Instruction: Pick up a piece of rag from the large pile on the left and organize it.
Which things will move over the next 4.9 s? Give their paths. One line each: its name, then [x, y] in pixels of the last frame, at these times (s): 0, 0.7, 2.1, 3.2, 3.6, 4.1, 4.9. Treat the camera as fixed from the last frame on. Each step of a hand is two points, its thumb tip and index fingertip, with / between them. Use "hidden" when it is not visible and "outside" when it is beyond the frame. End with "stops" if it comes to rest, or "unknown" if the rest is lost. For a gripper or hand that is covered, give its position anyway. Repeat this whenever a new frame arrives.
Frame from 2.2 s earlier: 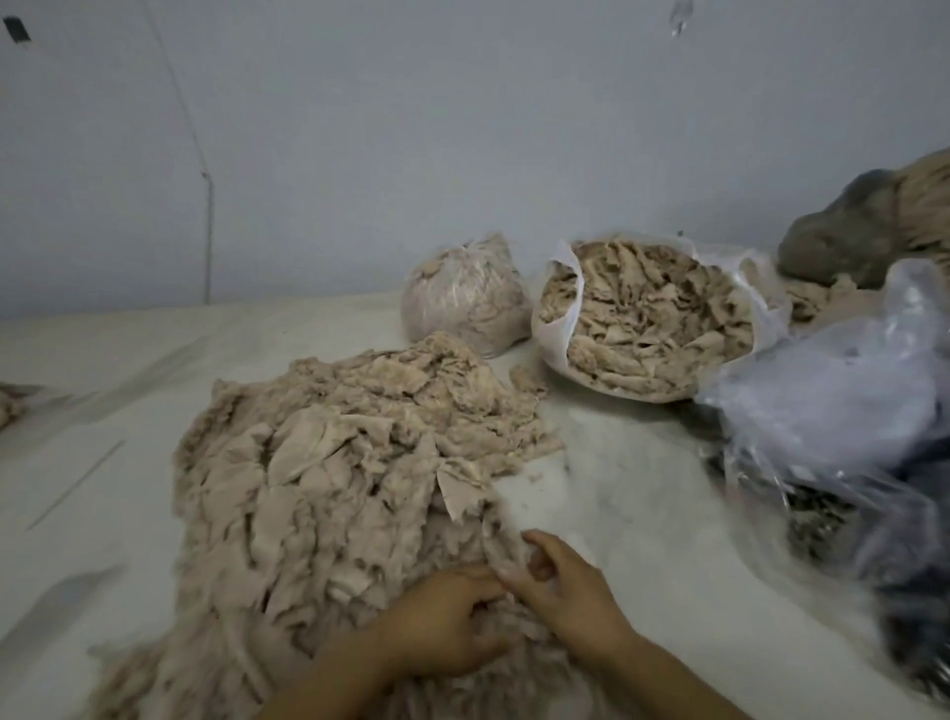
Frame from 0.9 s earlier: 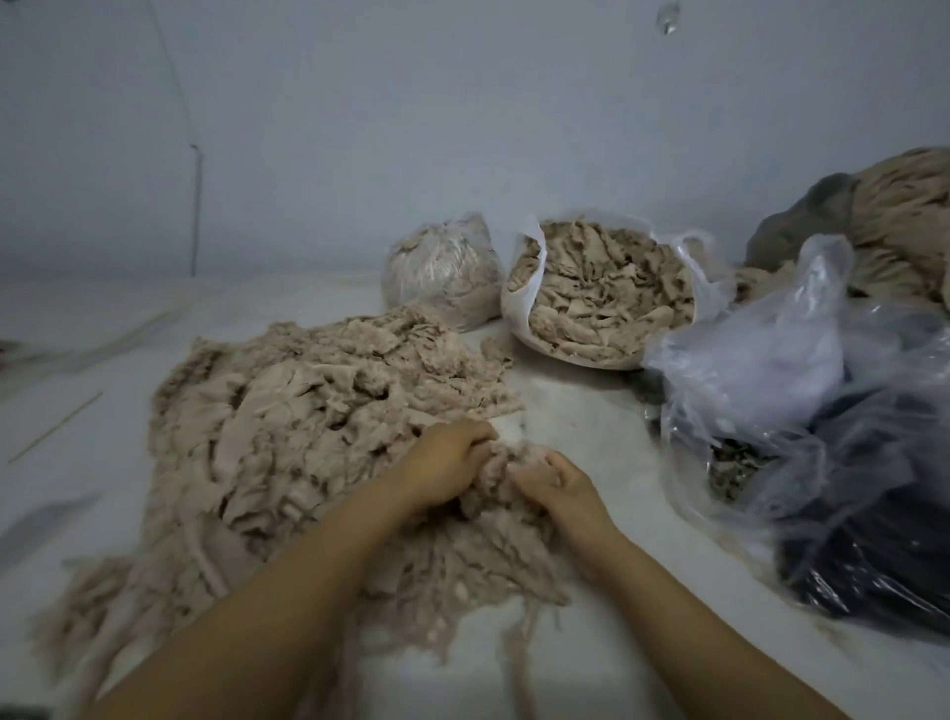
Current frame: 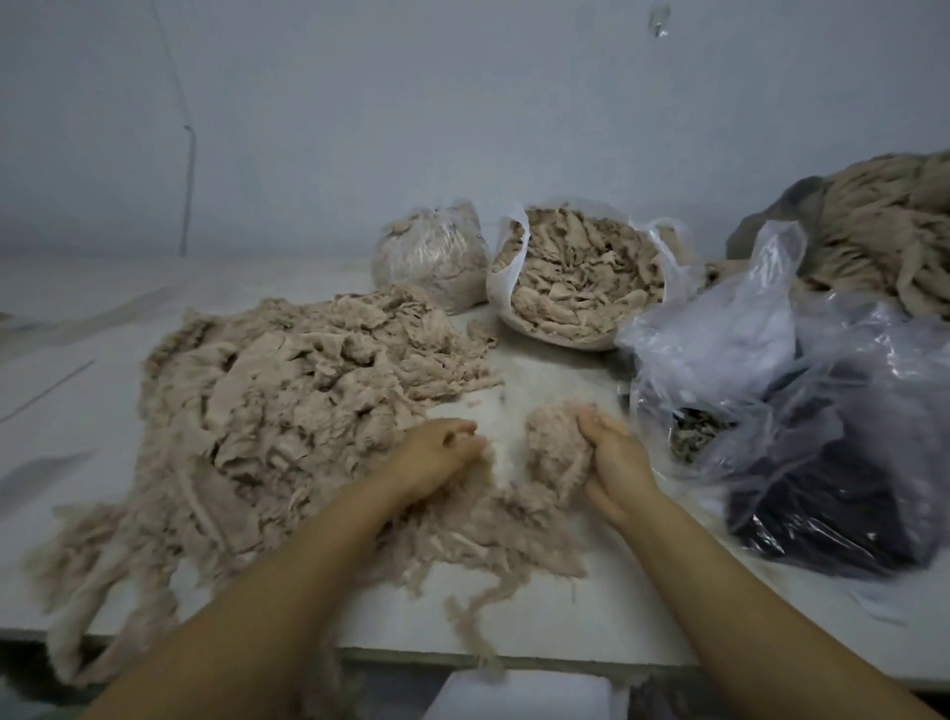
beige frayed rag: [555, 450] [487, 437] [531, 420] [538, 428] [545, 418] [490, 380] [542, 366]
left hand: [487, 438]/[478, 419] [471, 380]/[482, 404] [520, 376]/[522, 387] [526, 370]/[527, 397] [486, 348]/[510, 379] [478, 330]/[485, 352] [495, 391]/[485, 401]
right hand: [574, 416]/[558, 410] [521, 384]/[527, 399] [528, 379]/[520, 389] [524, 395]/[518, 412] [536, 385]/[529, 400] [591, 408]/[585, 442] [564, 399]/[575, 406]

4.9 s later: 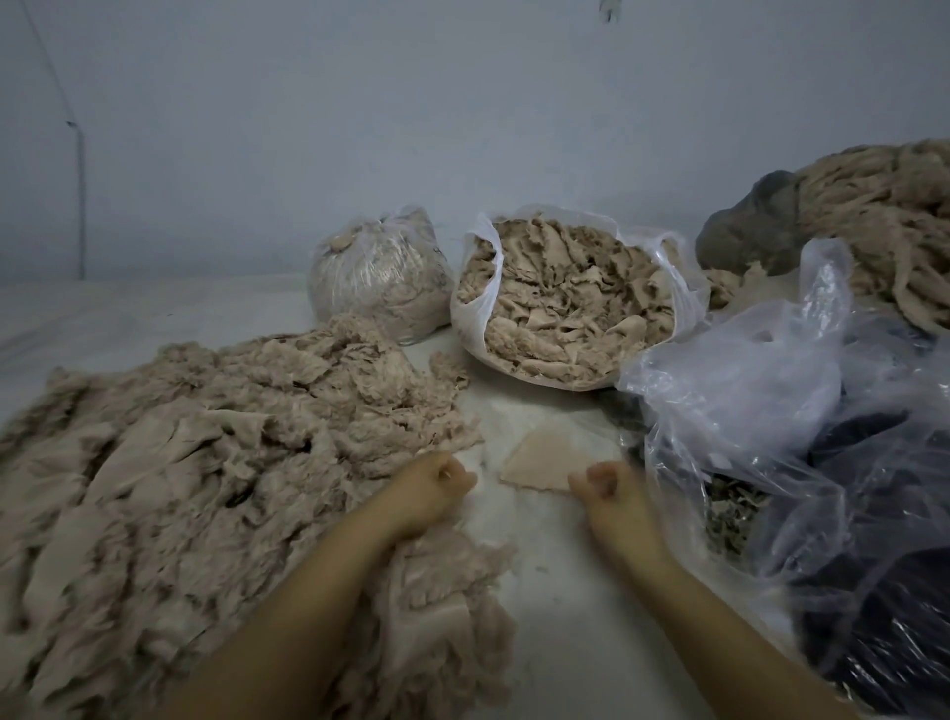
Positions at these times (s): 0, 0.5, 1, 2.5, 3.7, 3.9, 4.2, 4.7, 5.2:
beige frayed rag: [442, 567] [471, 547] [524, 559] [571, 597] [560, 566] [552, 562] [564, 545] [515, 533] [458, 502]
left hand: [478, 470]/[466, 485] [452, 485]/[463, 490] [489, 473]/[489, 485] [492, 461]/[508, 472] [561, 497]/[549, 522] [526, 474]/[515, 512] [464, 449]/[502, 494] [487, 466]/[507, 501] [428, 438]/[430, 468]
right hand: [567, 472]/[581, 478] [528, 528]/[534, 537] [533, 501]/[520, 520] [540, 534]/[531, 550] [577, 488]/[540, 496] [556, 497]/[543, 499] [588, 476]/[575, 472] [536, 483]/[525, 500] [478, 460]/[467, 479]

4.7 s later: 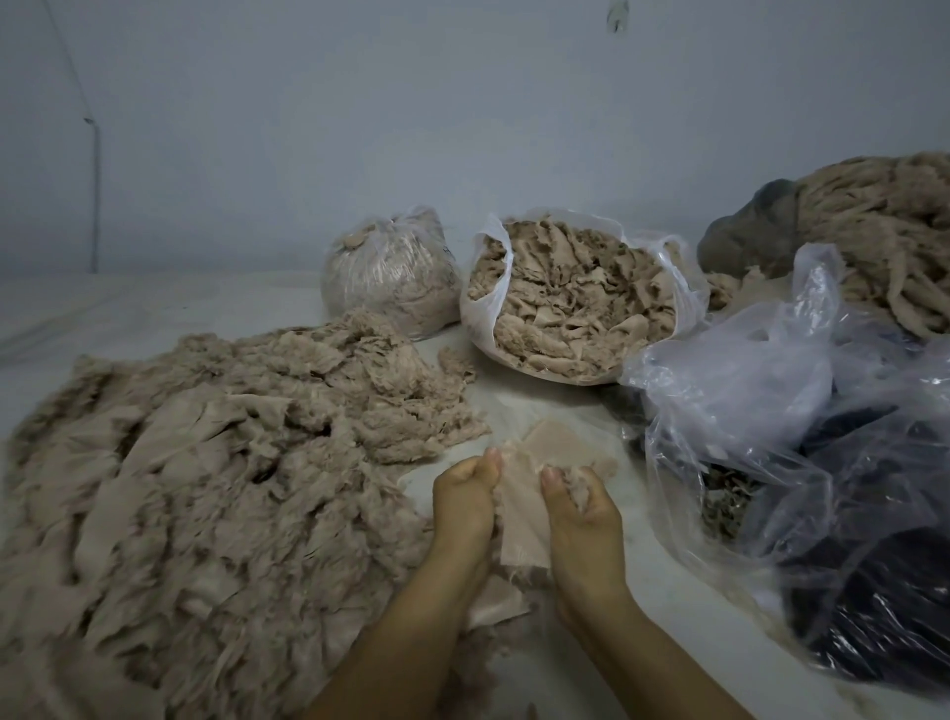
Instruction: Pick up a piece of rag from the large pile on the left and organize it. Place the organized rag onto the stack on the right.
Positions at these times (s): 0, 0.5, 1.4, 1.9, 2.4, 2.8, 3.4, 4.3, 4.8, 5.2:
beige frayed rag: [522, 509] [468, 479] [548, 455] [550, 457] [550, 457] [550, 457] [550, 457] [550, 457] [550, 457] hidden
beige frayed rag: hidden hidden hidden [468, 598] [504, 616] [468, 579] [405, 559] [439, 543] [552, 526] [521, 507]
left hand: [496, 450]/[515, 482] [441, 424]/[443, 450] [499, 437]/[499, 425] [427, 519]/[438, 494] [482, 573]/[453, 613] [442, 537]/[460, 515] [407, 492]/[422, 512] [461, 488]/[474, 518] [425, 485]/[418, 536] [482, 470]/[492, 492]
right hand: [542, 465]/[532, 480] [488, 443]/[479, 459] [577, 445]/[593, 440] [503, 555]/[521, 567] [491, 612]/[503, 597] [515, 515]/[524, 564] [542, 508]/[554, 556] [541, 472]/[538, 521] [553, 461]/[538, 479] [534, 444]/[512, 465]

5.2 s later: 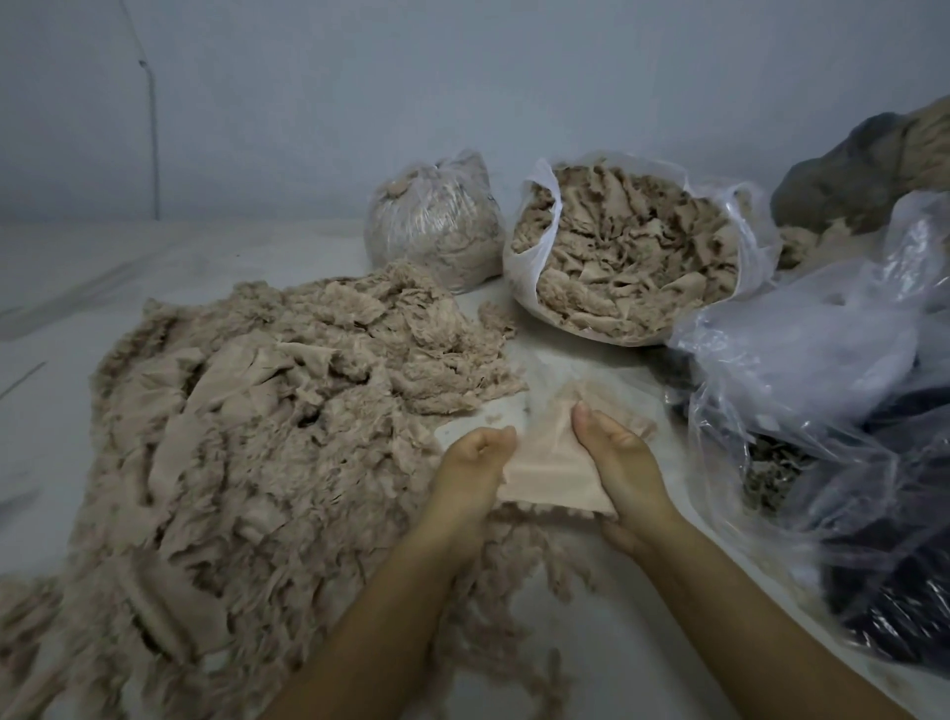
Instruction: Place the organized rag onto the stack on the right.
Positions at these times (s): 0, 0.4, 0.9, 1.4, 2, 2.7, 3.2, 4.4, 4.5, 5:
beige frayed rag: [555, 468] [580, 426] [584, 427] [584, 427] [584, 427] [584, 427] [584, 427] [584, 427] [584, 427] hidden
beige frayed rag: hidden hidden [478, 496] [505, 505] [481, 485] [512, 490] [542, 481] [529, 468] [498, 455] [551, 479]
left hand: [518, 426]/[527, 448] [480, 412]/[482, 425] [464, 438]/[472, 418] [488, 469]/[490, 458] [430, 398]/[436, 420] [493, 429]/[503, 446] [501, 432]/[500, 455] [490, 417]/[495, 439] [469, 406]/[475, 430] [529, 424]/[522, 447]
right hand: [573, 404]/[549, 424] [608, 385]/[616, 400] [493, 467]/[511, 469] [506, 442]/[504, 456] [480, 469]/[493, 453] [517, 417]/[513, 437] [582, 409]/[575, 438] [565, 437]/[558, 455] [600, 441]/[594, 460] [576, 420]/[570, 438]

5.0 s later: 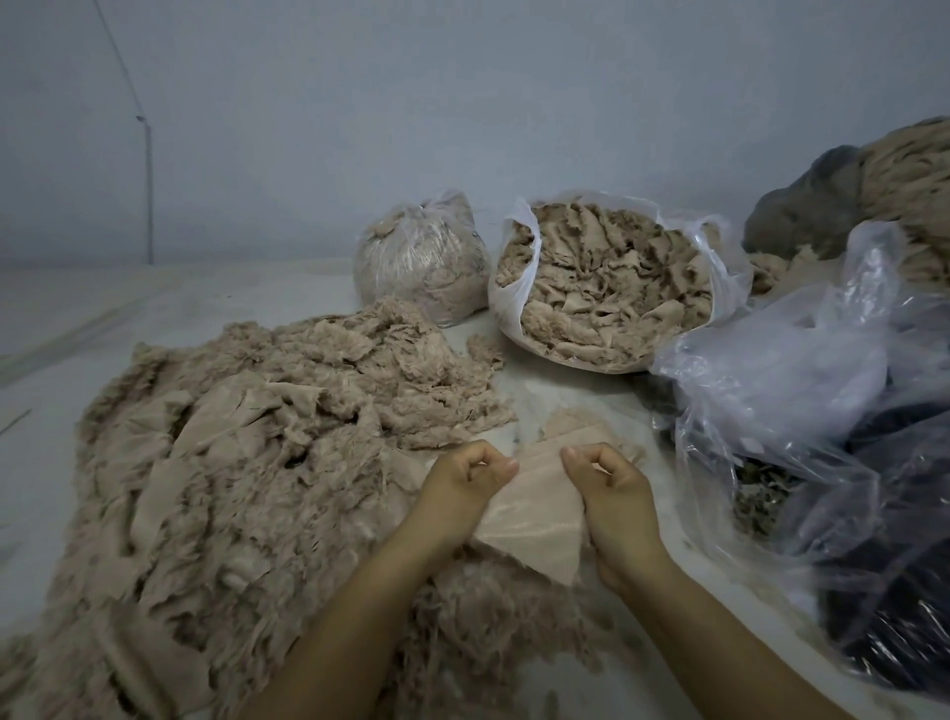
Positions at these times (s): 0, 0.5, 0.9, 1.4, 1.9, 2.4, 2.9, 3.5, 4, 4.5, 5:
beige frayed rag: [537, 512] [567, 449] [572, 471] stops
beige frayed rag: hidden hidden [495, 562] [504, 540] [528, 560] [514, 551] [517, 569] [506, 544] [511, 560] [505, 549] [498, 566]
left hand: [515, 456]/[508, 480] [502, 539]/[495, 524] [486, 515]/[489, 530] [490, 501]/[492, 490] [545, 509]/[523, 488] [459, 488]/[472, 512] [492, 498]/[494, 534] [462, 482]/[478, 496] [464, 491]/[481, 503] [465, 491]/[478, 498] [503, 494]/[514, 507]
right hand: [562, 450]/[556, 469] [583, 460]/[580, 468] [525, 552]/[523, 526] [543, 516]/[522, 479] [530, 509]/[515, 517] [536, 493]/[520, 508] [499, 524]/[513, 548] [543, 507]/[538, 502] [526, 509]/[520, 533] [547, 488]/[563, 518] [513, 508]/[507, 518]

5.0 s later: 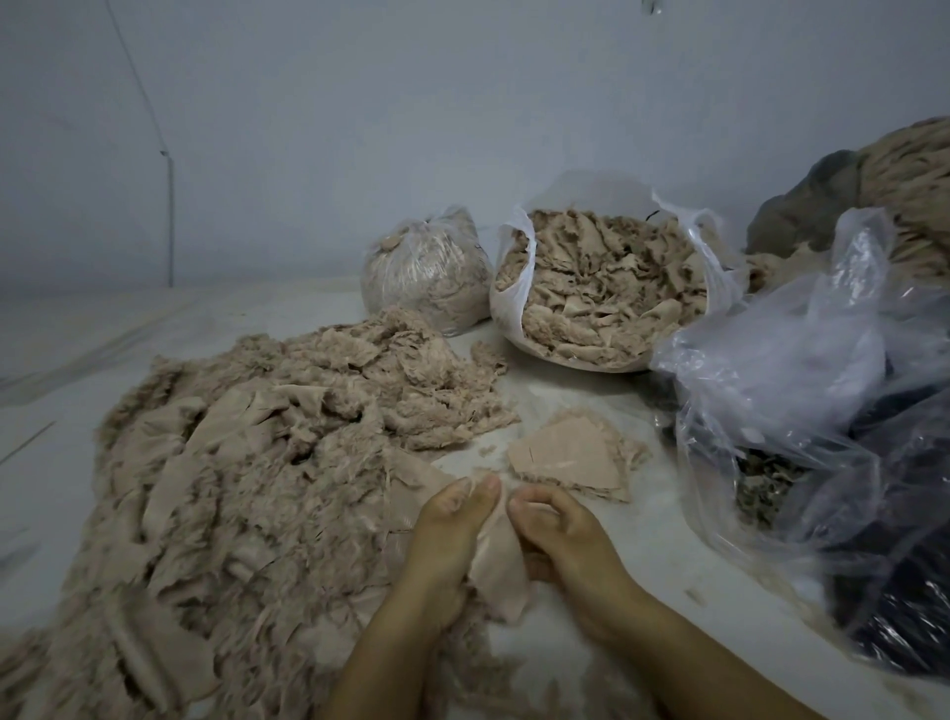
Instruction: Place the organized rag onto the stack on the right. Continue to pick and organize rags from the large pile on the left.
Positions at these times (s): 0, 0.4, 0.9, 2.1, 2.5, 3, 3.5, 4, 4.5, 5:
beige frayed rag: [499, 557] [517, 504] [566, 455] stops
beige frayed rag: hidden hidden [434, 489] [426, 502] [457, 539] [477, 537] [485, 556] [436, 530] [461, 533] [442, 545]
left hand: [500, 481]/[513, 495] [482, 455]/[493, 462] [420, 514]/[430, 512] [414, 552]/[410, 492] [427, 516]/[442, 473] [493, 498]/[490, 501] [485, 512]/[489, 516] [413, 471]/[431, 480] [445, 484]/[464, 490] [439, 474]/[458, 494]
right hand: [511, 495]/[507, 507] [521, 486]/[532, 473] [474, 520]/[489, 524] [445, 534]/[472, 532] [460, 574]/[483, 565] [487, 542]/[482, 508] [488, 510]/[501, 500] [521, 493]/[532, 528] [475, 520]/[470, 518] [466, 552]/[474, 561]

